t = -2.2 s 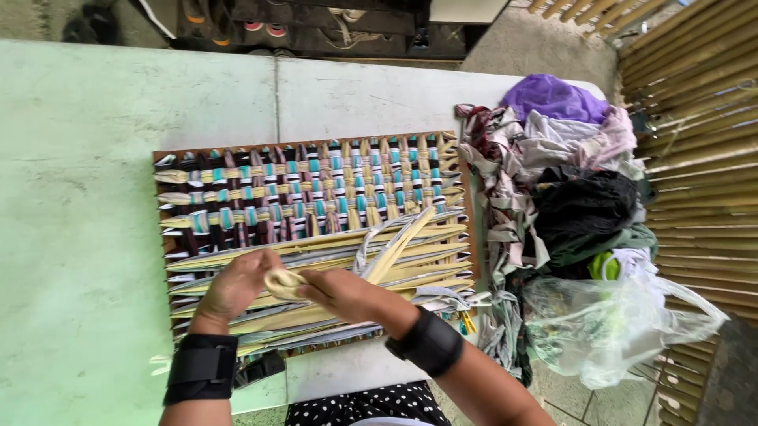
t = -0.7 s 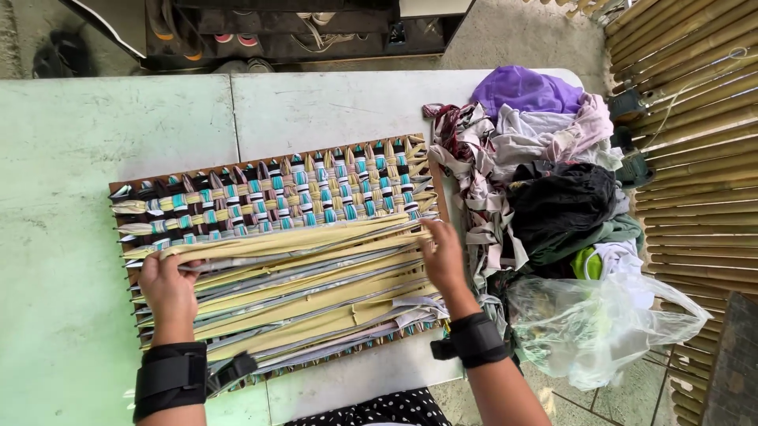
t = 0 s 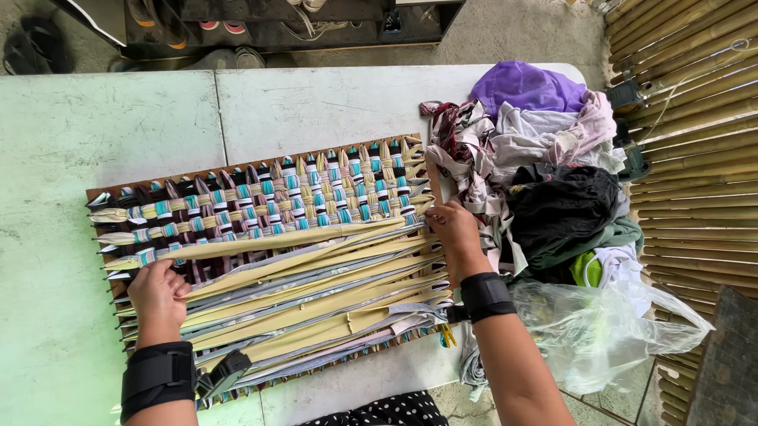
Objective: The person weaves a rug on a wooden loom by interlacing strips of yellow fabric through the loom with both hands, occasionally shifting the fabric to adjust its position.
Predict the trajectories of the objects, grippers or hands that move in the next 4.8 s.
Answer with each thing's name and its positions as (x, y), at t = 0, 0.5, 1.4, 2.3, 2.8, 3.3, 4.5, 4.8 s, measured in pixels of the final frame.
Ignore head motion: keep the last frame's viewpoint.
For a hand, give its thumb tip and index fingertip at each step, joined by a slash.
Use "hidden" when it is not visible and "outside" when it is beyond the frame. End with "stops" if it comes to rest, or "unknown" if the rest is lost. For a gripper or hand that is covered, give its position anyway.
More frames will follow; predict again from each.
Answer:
yellow and grey fabric strip bundle: (290, 245) (292, 245) (291, 249) (287, 267) (377, 249) (468, 268) (424, 231) (424, 234)
left hand: (166, 261)/(165, 270) (156, 260)/(162, 267) (154, 264)/(166, 267) (161, 317)/(152, 309) (300, 259)/(306, 255) (375, 231)/(370, 226) (382, 236)/(371, 236) (380, 242)/(379, 235)
right hand: (427, 220)/(429, 212) (432, 217)/(433, 212) (443, 214)/(446, 212) (175, 310)/(185, 300) (388, 273)/(373, 273) (542, 274)/(532, 279) (390, 233)/(395, 234) (383, 220)/(387, 224)

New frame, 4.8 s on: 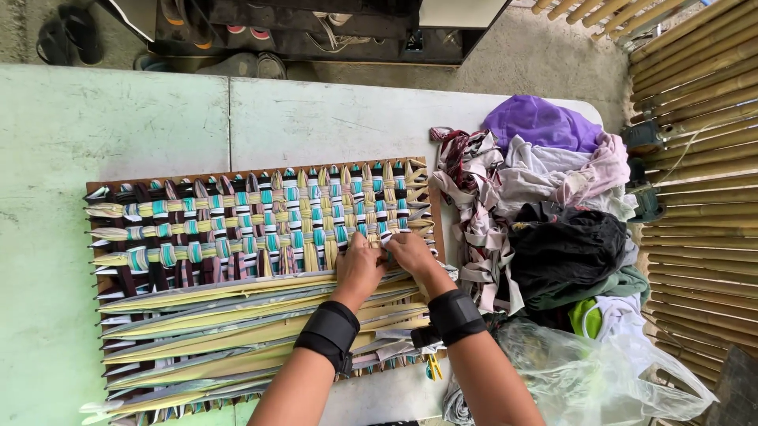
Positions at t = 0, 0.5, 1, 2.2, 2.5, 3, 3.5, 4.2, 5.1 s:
yellow and grey fabric strip bundle: (429, 263) (422, 272) (405, 251) (270, 253) (328, 247) (304, 234) (314, 237) (329, 246) (309, 243)
left hand: (382, 266)/(383, 259) (384, 256)/(374, 257) (366, 241)/(364, 249) (140, 246)/(132, 241) (321, 248)/(319, 227) (356, 237)/(354, 237) (372, 254)/(358, 251) (346, 244)/(340, 243) (370, 244)/(358, 251)
right hand: (389, 243)/(392, 247) (391, 250)/(395, 255) (416, 255)/(423, 251) (393, 252)/(401, 228) (396, 260)/(397, 257) (386, 254)/(389, 250) (395, 249)/(399, 250) (399, 255)/(397, 240) (406, 249)/(413, 243)

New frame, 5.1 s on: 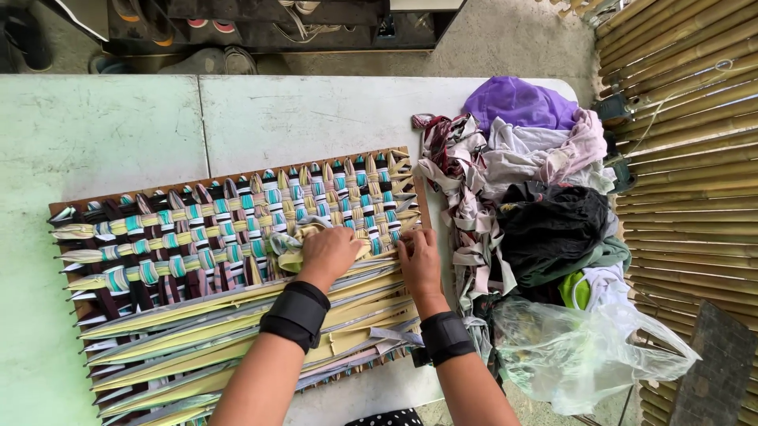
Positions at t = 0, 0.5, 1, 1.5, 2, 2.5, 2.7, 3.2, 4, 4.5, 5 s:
yellow and grey fabric strip bundle: (300, 244) (298, 242) (299, 241) (278, 253) (253, 273) (265, 267) (261, 273) (271, 289) (467, 293) (429, 266) (424, 263)
left hand: (362, 241)/(350, 249) (350, 249)/(342, 253) (351, 253)/(337, 249) (203, 263)/(209, 233) (109, 307)/(111, 319) (104, 285)/(119, 281) (123, 297)/(125, 292) (129, 318)/(134, 314) (361, 262)/(371, 254) (361, 250)/(354, 250) (361, 249)/(356, 249)
right hand: (399, 243)/(405, 236) (398, 245)/(404, 246) (389, 251)/(404, 246) (392, 249)/(403, 247) (377, 255)/(403, 249) (396, 255)/(422, 251) (395, 258)/(419, 251) (157, 313)/(162, 296) (565, 290)/(545, 286) (465, 248)/(457, 237) (375, 252)/(382, 255)

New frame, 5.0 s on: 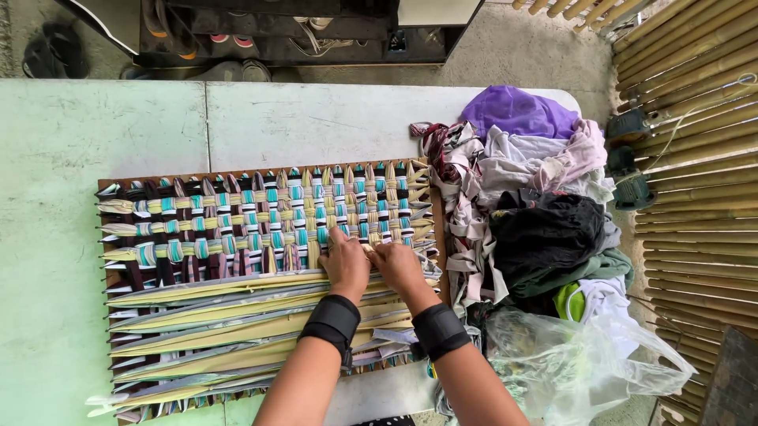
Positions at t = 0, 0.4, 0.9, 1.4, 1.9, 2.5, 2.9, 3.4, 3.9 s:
yellow and grey fabric strip bundle: (417, 263) (419, 258) (415, 258) (386, 255) (343, 249) (224, 263) (279, 246) (303, 245) (300, 245)
left hand: (357, 249)/(353, 249) (365, 264)/(356, 263) (357, 260)/(355, 256) (355, 252)/(347, 258) (303, 236)/(306, 237) (68, 265)/(71, 261) (234, 233)/(214, 210) (350, 242)/(351, 239) (354, 250)/(358, 244)
right hand: (369, 251)/(376, 254) (375, 254)/(378, 258) (371, 251)/(378, 258) (392, 261)/(394, 251) (383, 236)/(391, 236) (370, 245)/(384, 233) (375, 255)/(377, 250) (372, 258)/(372, 254) (364, 256)/(372, 256)

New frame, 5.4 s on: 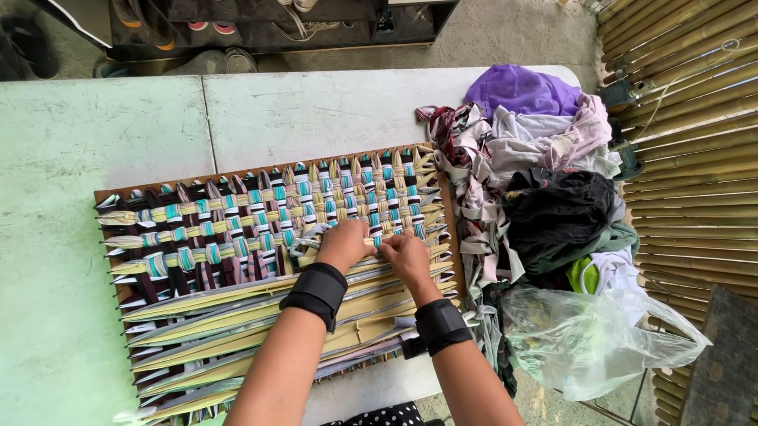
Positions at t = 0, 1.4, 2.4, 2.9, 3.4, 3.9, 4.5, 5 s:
yellow and grey fabric strip bundle: (314, 246) (310, 247) (333, 251) (331, 248) (319, 244) (315, 241) stops
left hand: (377, 252)/(360, 242) (374, 251)/(351, 256) (341, 243)/(320, 261) (316, 240)/(314, 236) (371, 253)/(366, 255) (360, 265)/(357, 263) (361, 267)/(354, 265) (365, 268)/(355, 266)
right hand: (381, 247)/(386, 245) (391, 245)/(398, 244) (396, 244)/(404, 230) (396, 245)/(394, 240) stops

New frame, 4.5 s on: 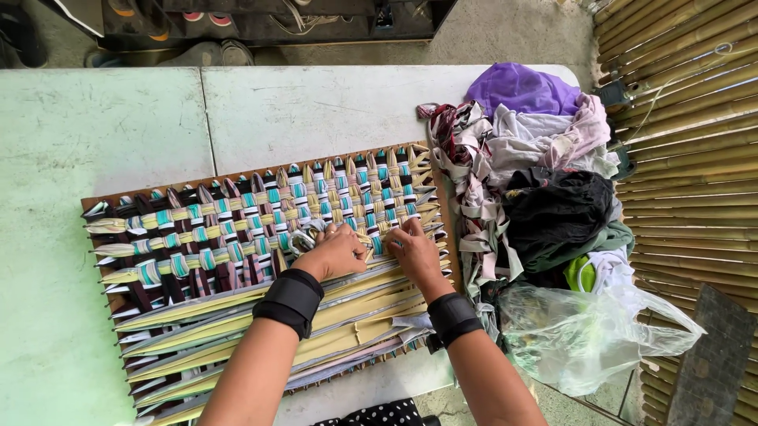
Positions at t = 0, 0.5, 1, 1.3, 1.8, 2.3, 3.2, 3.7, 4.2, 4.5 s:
yellow and grey fabric strip bundle: (311, 240) (311, 240) (309, 238) (314, 238) (328, 239) (329, 236) (267, 272) (270, 272) (281, 284) (360, 268)
left hand: (360, 268)/(352, 266) (364, 269)/(353, 266) (354, 268)/(343, 262) (358, 267)/(344, 265) (379, 233)/(379, 239) (377, 230)/(375, 232) (139, 301)/(144, 308) (141, 294)/(138, 288) (163, 311)/(164, 300) (282, 277)/(291, 268)
right hand: (390, 246)/(390, 239) (389, 246)/(388, 240) (386, 244)/(401, 234) (423, 228)/(427, 221) (414, 244)/(412, 239) (417, 244)/(415, 240) (412, 252)/(411, 237) (409, 268)/(404, 241) (182, 311)/(188, 303) (334, 279)/(329, 264)

